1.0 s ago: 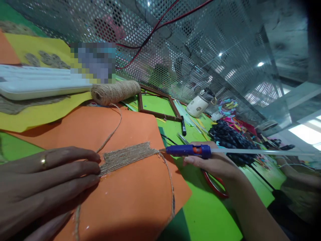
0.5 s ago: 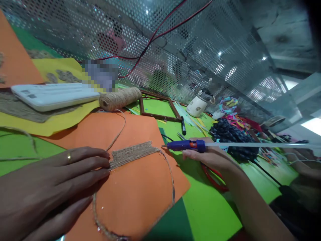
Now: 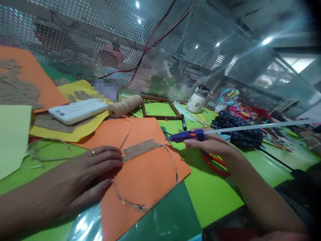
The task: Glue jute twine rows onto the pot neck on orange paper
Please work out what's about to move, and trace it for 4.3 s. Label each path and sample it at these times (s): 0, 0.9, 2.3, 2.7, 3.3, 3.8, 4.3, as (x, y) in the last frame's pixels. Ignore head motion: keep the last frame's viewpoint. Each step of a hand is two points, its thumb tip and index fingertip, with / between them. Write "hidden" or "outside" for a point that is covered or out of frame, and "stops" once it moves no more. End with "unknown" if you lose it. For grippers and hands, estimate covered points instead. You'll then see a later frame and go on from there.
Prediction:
blue hot glue gun: (191, 136) (173, 150) (140, 158) (142, 157) (146, 158) (143, 159) (143, 158)
loose length of jute twine: (48, 142) (31, 156) (33, 153) (31, 154) (28, 156) (28, 156) (25, 157)
left hand: (113, 177)/(126, 172) (105, 174)/(117, 173) (107, 171)/(115, 174) (107, 171)/(116, 173) (106, 172)/(116, 174) (105, 174)/(116, 176) (104, 174)/(112, 179)
right hand: (181, 142)/(187, 149) (171, 160)/(166, 158) (135, 170)/(127, 167) (138, 169)/(129, 165) (142, 167)/(134, 168) (135, 171)/(130, 164) (137, 167)/(131, 164)

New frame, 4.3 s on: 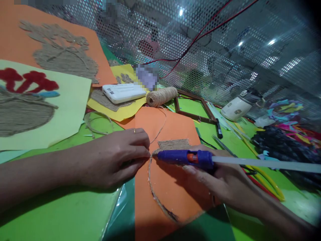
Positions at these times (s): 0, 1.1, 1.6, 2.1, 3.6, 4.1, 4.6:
blue hot glue gun: (191, 158) (231, 139) (212, 136) (209, 135) (209, 126) stops
red and yellow handled scissors: (240, 163) (240, 163) (240, 163) (240, 163) (236, 162) (250, 173) (230, 168)
loose length of jute twine: (97, 124) (88, 123) (88, 123) (88, 123) (88, 123) (70, 104) (80, 96)
left hand: (144, 159)/(148, 167) (150, 169)/(150, 159) (150, 145)/(153, 144) (142, 140)/(149, 144) unknown
right hand: (182, 165)/(173, 159) (224, 144)/(222, 140) (217, 142)/(212, 128) (215, 141)/(213, 125) (248, 172)/(244, 171) (274, 198)/(255, 166) unknown

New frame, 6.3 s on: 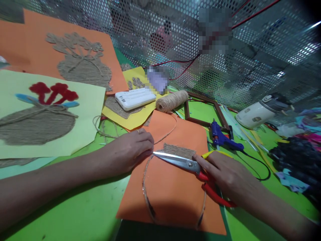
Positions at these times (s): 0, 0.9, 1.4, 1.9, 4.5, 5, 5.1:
red and yellow handled scissors: (197, 167) (236, 188) (299, 228) (298, 220) stops
loose length of jute twine: (102, 127) (101, 123) (78, 137) (23, 169) outside hidden outside
left hand: (153, 150)/(151, 156) (140, 135)/(138, 139) unknown
right hand: (206, 172)/(195, 157) (255, 200)/(233, 180) (304, 239)/(289, 214) (311, 219)/(294, 203) unknown

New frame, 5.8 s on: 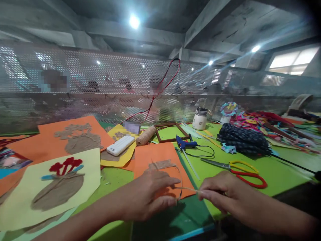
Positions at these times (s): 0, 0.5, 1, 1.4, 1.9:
loose length of jute twine: (188, 189) (214, 190) (177, 176) (157, 188) (149, 166)
left hand: (175, 204)/(180, 188) (198, 174)/(195, 182) (157, 169)/(146, 175) (150, 186)/(154, 177) (144, 162)/(139, 170)
right hand: (195, 193)/(204, 210) (232, 189)/(217, 174) (199, 182)/(201, 195) (163, 188)/(163, 195) (168, 165)/(165, 168)

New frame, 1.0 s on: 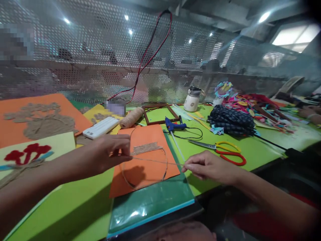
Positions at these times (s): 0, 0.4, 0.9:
loose length of jute twine: (158, 162) (137, 174) (129, 152)
left hand: (136, 156)/(123, 162) (127, 174)/(134, 163) (122, 148)/(118, 156)
right hand: (181, 168)/(183, 177) (143, 175)/(143, 180) (150, 150)/(147, 153)

